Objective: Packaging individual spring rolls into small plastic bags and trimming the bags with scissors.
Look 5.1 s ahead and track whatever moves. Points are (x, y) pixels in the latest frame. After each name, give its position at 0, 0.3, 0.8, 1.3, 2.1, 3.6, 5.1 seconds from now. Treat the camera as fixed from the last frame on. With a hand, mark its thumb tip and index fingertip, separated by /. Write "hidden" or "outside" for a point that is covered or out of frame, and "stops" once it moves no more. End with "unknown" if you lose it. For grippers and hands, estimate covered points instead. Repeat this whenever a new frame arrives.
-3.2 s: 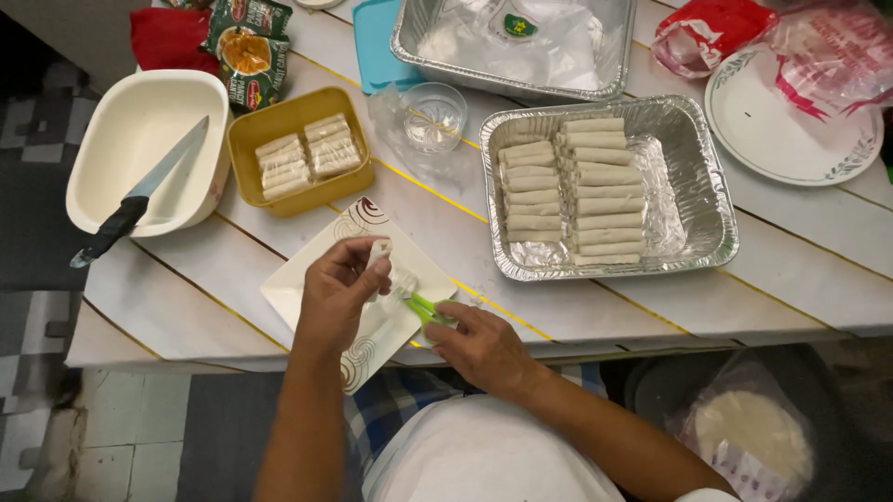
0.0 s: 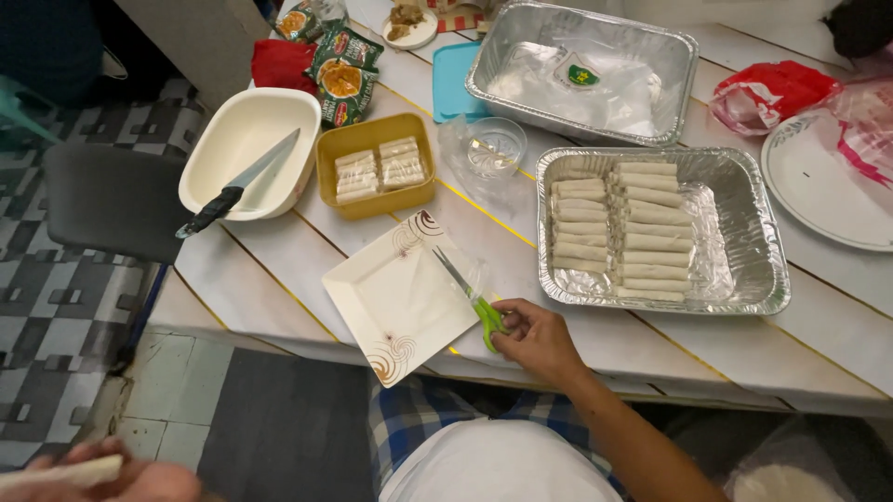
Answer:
green-handled scissors: (474, 298) (478, 300) (482, 304) (482, 310) (489, 313) (508, 283) (505, 288)
spring roll: (63, 475) (103, 432) (126, 414) (27, 495) (61, 483) outside outside
small clear plastic bag: (453, 283) (459, 281) (458, 285) (455, 288) (456, 292) (479, 266) (474, 268)
left hand: (61, 498)/(39, 473) (70, 434)/(75, 424) (94, 415)/(91, 409) outside (20, 494)/outside outside outside
right hand: (492, 338)/(490, 312) (493, 342)/(496, 320) (495, 345)/(494, 330) (500, 347)/(495, 331) (508, 348)/(500, 329) (549, 334)/(522, 302) (523, 325)/(509, 308)

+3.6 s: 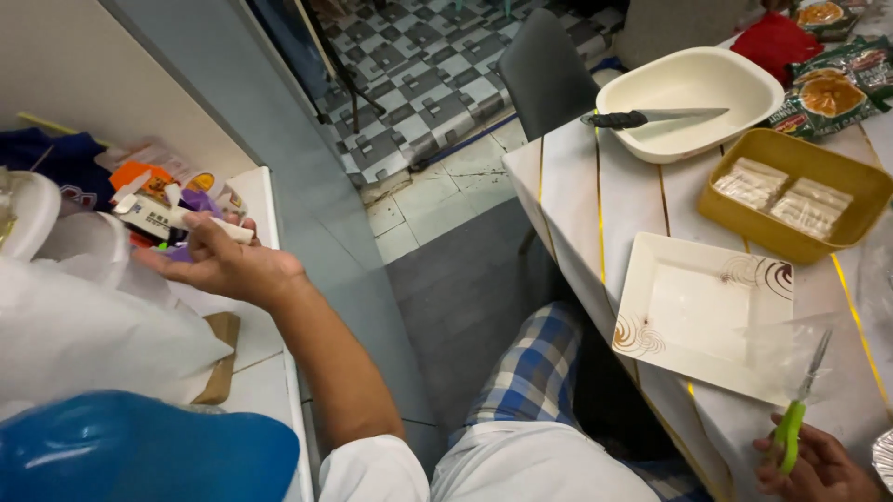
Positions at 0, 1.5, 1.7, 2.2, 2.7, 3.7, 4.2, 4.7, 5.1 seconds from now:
spring roll: (212, 224) (256, 225) (257, 220) (259, 215) (267, 219) (245, 212) (301, 215) (377, 212) (567, 235)
small clear plastic bag: (788, 356) (798, 352) (800, 349) (799, 349) (799, 348) (805, 349) (806, 351) (790, 353) (778, 355)
left hand: (186, 215)/(131, 250) (234, 215)/(192, 244) (237, 211)/(188, 244) (245, 207)/(196, 241) (249, 210)/(204, 241) (226, 202)/(184, 244) (286, 203)/(243, 224) (369, 200)/(355, 194) (571, 227)/(566, 217)
right hand: (790, 480)/(791, 427) (789, 444)/(785, 416) (813, 465)/(795, 422) (791, 442)/(790, 422) (791, 446)/(789, 424) (790, 449)/(795, 433) (791, 450)/(792, 431) (770, 455)/(777, 427) (761, 446)/(786, 414)

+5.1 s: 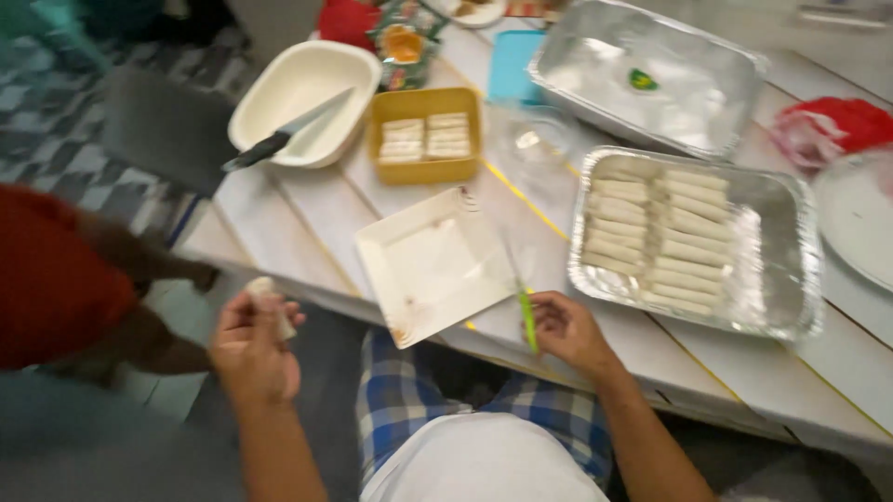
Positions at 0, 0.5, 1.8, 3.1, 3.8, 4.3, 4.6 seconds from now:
green-handled scissors: (522, 293) (525, 287) (562, 311) (565, 332) (567, 335) (586, 333) (583, 338)
spring roll: (272, 307) (449, 263) (512, 252) (430, 243) (477, 268) (464, 253) (502, 265)
small clear plastic bag: (495, 265) (511, 253) (548, 248) (523, 255) (517, 262) (523, 256) (540, 245)
left hand: (268, 298)/(256, 292) (459, 266)/(453, 251) (521, 260)/(519, 247) (441, 248)/(434, 240) (487, 277)/(490, 261) (473, 257)/(475, 244) (506, 272)/(511, 258)
right hand: (530, 337)/(527, 300) (528, 328)/(525, 295) (580, 353)/(554, 339) (580, 371)/(558, 360) (583, 376)/(564, 363) (602, 375)/(579, 364) (598, 379)/(576, 369)

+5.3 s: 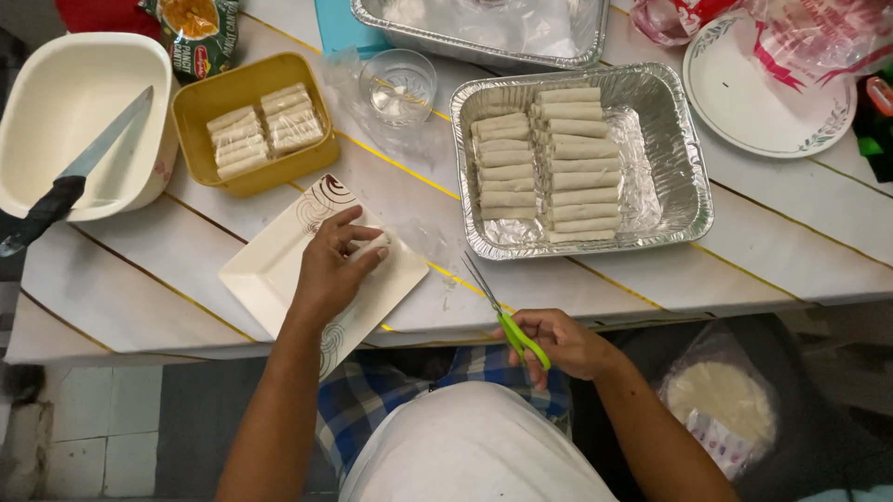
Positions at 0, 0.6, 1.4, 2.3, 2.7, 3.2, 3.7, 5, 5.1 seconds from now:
green-handled scissors: (500, 311) (509, 307) (506, 307) (463, 315) (466, 313) (474, 311) (478, 312) (467, 317) (466, 317)
spring roll: (368, 250) (365, 252) (362, 249) (403, 268) (406, 269) (408, 269) (417, 265) stops
left hand: (380, 253)/(376, 237) (381, 255)/(372, 238) (375, 255)/(367, 237) (421, 271)/(414, 249) (426, 272)/(419, 251) (422, 273)/(414, 257) (436, 267)/(428, 248) stops
right hand: (522, 355)/(500, 343) (531, 349)/(507, 338) (531, 349)/(503, 335) (481, 370)/(464, 343) (481, 369)/(464, 344) (488, 365)/(468, 341) (492, 364)/(471, 340) (483, 372)/(464, 343) (482, 372)/(463, 346)

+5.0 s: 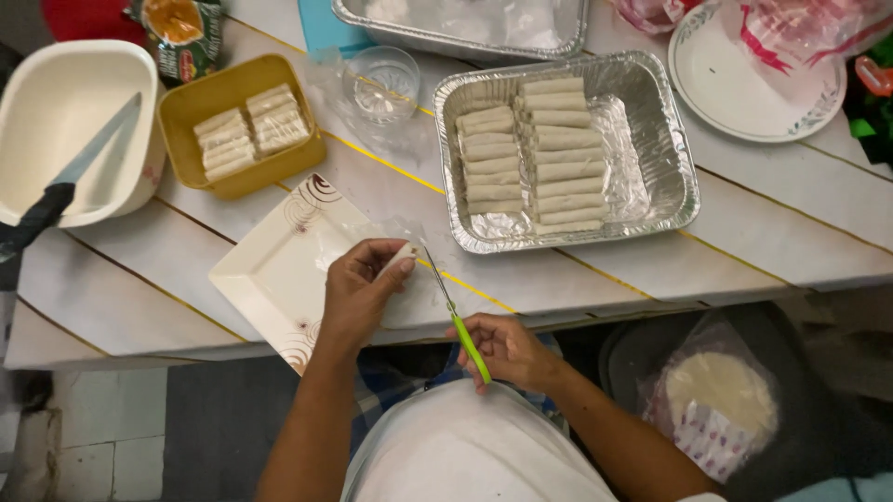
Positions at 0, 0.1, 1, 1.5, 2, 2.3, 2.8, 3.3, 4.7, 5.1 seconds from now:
spring roll: (396, 261) (398, 262) (406, 269) (410, 277) (410, 280) (410, 281) (411, 282) (411, 286) stops
left hand: (414, 263)/(405, 248) (414, 265)/(407, 250) (421, 271)/(414, 256) (430, 281)/(422, 265) (430, 283)/(425, 269) (430, 285)/(425, 269) (428, 283)/(426, 270) (434, 297)/(429, 274) stops

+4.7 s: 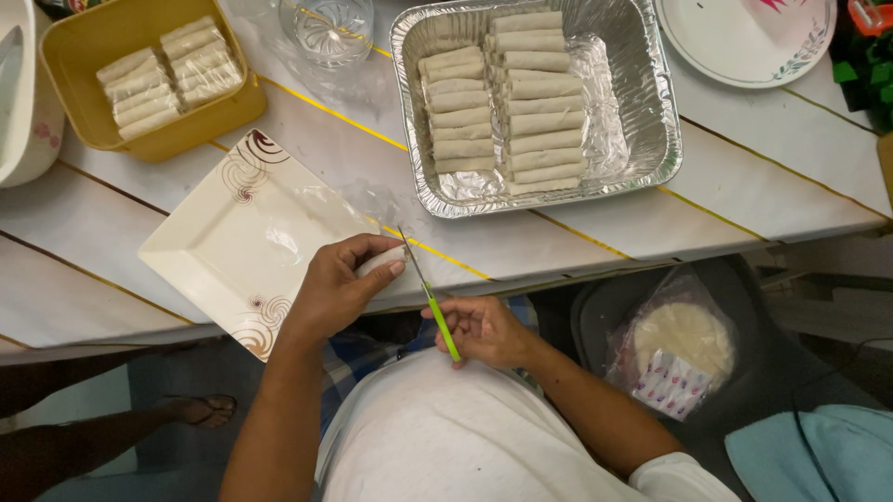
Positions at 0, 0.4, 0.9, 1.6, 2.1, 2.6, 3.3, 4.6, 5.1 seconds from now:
green-handled scissors: (428, 293) (434, 292) (437, 294) (430, 297) (432, 296) (433, 296) (435, 297) (436, 298) (451, 271)
left hand: (405, 264)/(404, 246) (400, 262)/(401, 246) (402, 265)/(389, 240) (413, 267)/(398, 242) (410, 264)/(397, 244) (407, 264)/(397, 244) (400, 260)/(396, 242) (402, 260)/(401, 244) (386, 268)/(387, 251)
right hand: (441, 348)/(426, 317) (444, 339)/(429, 316) (452, 350)/(433, 320) (441, 354)/(427, 319) (441, 354)/(429, 319) (440, 352)/(428, 320) (444, 350)/(433, 320) (449, 352)/(433, 324) (473, 328)/(476, 282)

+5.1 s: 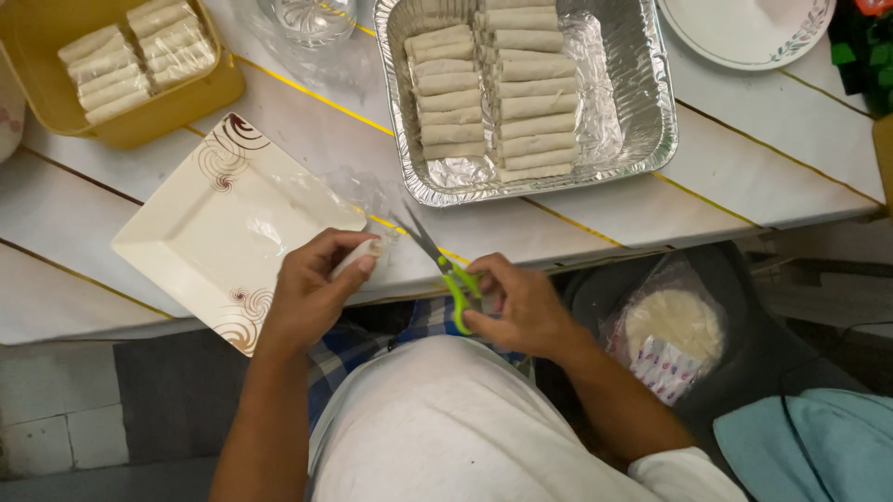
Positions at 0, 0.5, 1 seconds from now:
green-handled scissors: (442, 262) (491, 231) (489, 220)
spring roll: (359, 257) (343, 272) (378, 272)
left hand: (374, 260)/(375, 242) (360, 278)/(356, 252) (385, 282)/(384, 262)
right hand: (465, 320)/(468, 272) (527, 254)/(522, 229) (452, 265)/(449, 250)

